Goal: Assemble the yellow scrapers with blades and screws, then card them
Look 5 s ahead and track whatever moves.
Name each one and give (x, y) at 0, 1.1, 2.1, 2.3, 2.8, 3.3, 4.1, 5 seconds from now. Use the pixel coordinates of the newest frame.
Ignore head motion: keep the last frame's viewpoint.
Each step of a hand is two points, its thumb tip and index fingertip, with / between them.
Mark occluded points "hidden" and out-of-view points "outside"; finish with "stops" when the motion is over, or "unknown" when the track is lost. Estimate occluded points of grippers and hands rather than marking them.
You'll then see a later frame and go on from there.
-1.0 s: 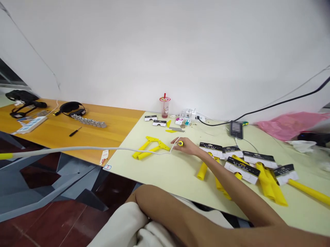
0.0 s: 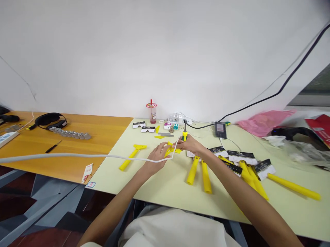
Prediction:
green and yellow screwdriver: (185, 135) (162, 130) (180, 112) (192, 107) (206, 108) (204, 110) (191, 115) (192, 115)
yellow scraper handle: (169, 150) (150, 146) (157, 145) (163, 132) (171, 122) (172, 130) (173, 135) (174, 136)
yellow clamp plate: (159, 137) (159, 132) (170, 118) (178, 113) (187, 116) (186, 135) (187, 140) (188, 132)
metal scraper blade: (166, 134) hidden (180, 125) (188, 121) (198, 117) (195, 113) (189, 120) (182, 118)
left hand: (170, 156)/(173, 148) (152, 136)/(148, 138) (161, 135)/(157, 135) (169, 122)/(164, 124) (186, 108)/(176, 112) (191, 130)/(185, 126) (193, 137)/(186, 134) (194, 130)/(187, 130)
right hand: (171, 148)/(180, 145) (159, 134)/(161, 132) (172, 123)/(181, 120) (178, 118)/(191, 117) (189, 114)/(203, 118) (191, 111)/(195, 116) (185, 117)/(195, 123) (186, 114)/(195, 122)

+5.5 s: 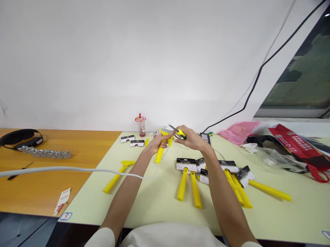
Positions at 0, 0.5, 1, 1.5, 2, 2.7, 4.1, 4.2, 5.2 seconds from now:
green and yellow screwdriver: (178, 132) (184, 128) (199, 119) (187, 125) (185, 126) (189, 123) (193, 122) (193, 122) (196, 120)
yellow scraper handle: (161, 148) (162, 147) (164, 149) (164, 150) (164, 151) (164, 148) (168, 147) (168, 146) (161, 135)
yellow clamp plate: (171, 141) (171, 132) (181, 125) (175, 134) (173, 137) (175, 135) (176, 133) (176, 132) (163, 121)
metal scraper blade: (166, 131) (166, 132) (171, 133) hidden hidden (176, 132) (177, 129) (177, 129) (164, 116)
left hand: (174, 137)/(169, 138) (173, 133)/(171, 135) (176, 135)/(175, 139) (179, 139)/(179, 143) (180, 139)/(177, 143) (181, 139)/(177, 143) (179, 134)/(181, 135) (179, 133)/(180, 134) (167, 123)/(163, 126)
right hand: (174, 140)/(175, 136) (173, 132)/(180, 135) (181, 124)/(195, 126) (174, 132)/(186, 131) (173, 135)/(181, 133) (175, 130)/(188, 132) (176, 128)/(191, 130) (177, 127)/(192, 130) (187, 118)/(190, 127)

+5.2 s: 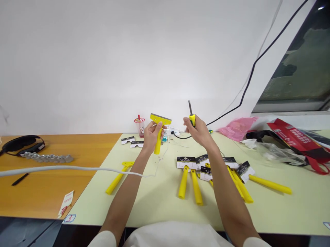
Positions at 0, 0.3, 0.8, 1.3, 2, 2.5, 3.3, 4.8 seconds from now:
green and yellow screwdriver: (192, 118) (181, 127) (164, 145) (163, 150) (161, 150) (164, 146) (177, 130) (175, 132)
yellow scraper handle: (159, 134) (151, 130) (146, 129) (147, 128) (148, 129) (148, 130) (157, 149) (157, 151)
yellow clamp plate: (161, 120) (149, 115) (142, 113) (144, 113) (146, 113) (146, 115) (169, 142) (169, 144)
metal scraper blade: (161, 116) (148, 111) (141, 109) (144, 109) (146, 110) (146, 111) (171, 142) (172, 144)
left hand: (164, 122)/(161, 125) (152, 116)/(151, 121) (145, 113)/(145, 120) (148, 114)/(147, 119) (150, 115)/(148, 120) (149, 116)/(148, 121) (171, 145)/(167, 148) (172, 146)/(168, 149)
right hand: (184, 117)/(188, 125) (181, 128)/(184, 133) (166, 145)/(165, 144) (163, 152)/(161, 149) (161, 153)/(159, 150) (165, 146)/(164, 144) (176, 129)/(179, 127) (173, 131)/(177, 128)

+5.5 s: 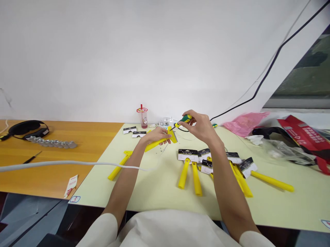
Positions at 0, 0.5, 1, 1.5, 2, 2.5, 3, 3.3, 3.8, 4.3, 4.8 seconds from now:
green and yellow screwdriver: (179, 123) (180, 122) (180, 122) (179, 123) (180, 122) (179, 123) (177, 124) (176, 125) (169, 131) (159, 144) (162, 139)
yellow scraper handle: (158, 142) (157, 142) (158, 142) (158, 142) (157, 142) (155, 140) (153, 137) (154, 137) (151, 136) (146, 135) (148, 136)
yellow clamp plate: (172, 135) (171, 135) (171, 135) (172, 135) (171, 134) (166, 132) (162, 127) (163, 127) (158, 125) (154, 124) (156, 126)
metal scraper blade: (174, 135) (174, 135) (174, 135) (174, 135) (173, 134) (169, 131) (164, 125) (165, 125) (160, 123) (155, 122) (157, 124)
left hand: (175, 137)/(170, 140) (175, 137)/(171, 136) (174, 137)/(171, 135) (174, 137)/(172, 135) (173, 136)/(170, 134) (168, 135)/(166, 137) (164, 128)/(164, 130) (165, 128)/(165, 130) (161, 126)/(161, 128) (157, 125)/(157, 127) (159, 127)/(158, 128)
right hand: (176, 121)/(182, 119) (176, 121)/(182, 119) (177, 121)/(182, 118) (176, 121)/(182, 119) (177, 121)/(183, 118) (176, 122)/(182, 119) (173, 124)/(178, 121) (172, 124)/(177, 121) (167, 133)/(168, 129) (159, 146)/(157, 144) (163, 140)/(159, 137)

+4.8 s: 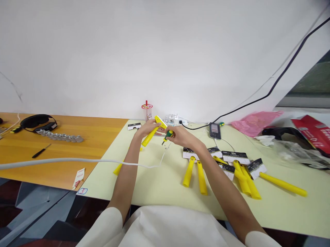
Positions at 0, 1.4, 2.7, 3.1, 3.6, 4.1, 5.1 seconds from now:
green and yellow screwdriver: (168, 137) (182, 120) stops
yellow scraper handle: (153, 132) (160, 135) stops
yellow clamp plate: (161, 123) (172, 127) stops
metal scraper blade: (162, 121) (174, 126) stops
left hand: (164, 124)/(163, 124) (173, 126)/(173, 130) stops
right hand: (168, 137)/(165, 134) (184, 123)/(183, 118) (183, 119)/(186, 116) (182, 119)/(185, 116) (182, 119)/(185, 116) (182, 119)/(184, 117) (182, 122)/(183, 118)

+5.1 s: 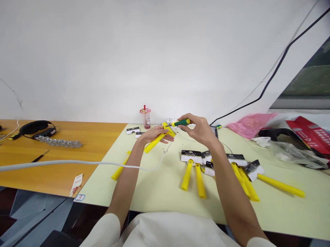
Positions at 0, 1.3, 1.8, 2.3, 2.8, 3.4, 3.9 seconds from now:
green and yellow screwdriver: (177, 123) (184, 121) (182, 122) (177, 125) stops
right hand: (178, 125)/(179, 122) (186, 113)/(192, 118) (183, 117)/(188, 117) (179, 127)/(176, 124) (186, 128)/(176, 125) stops

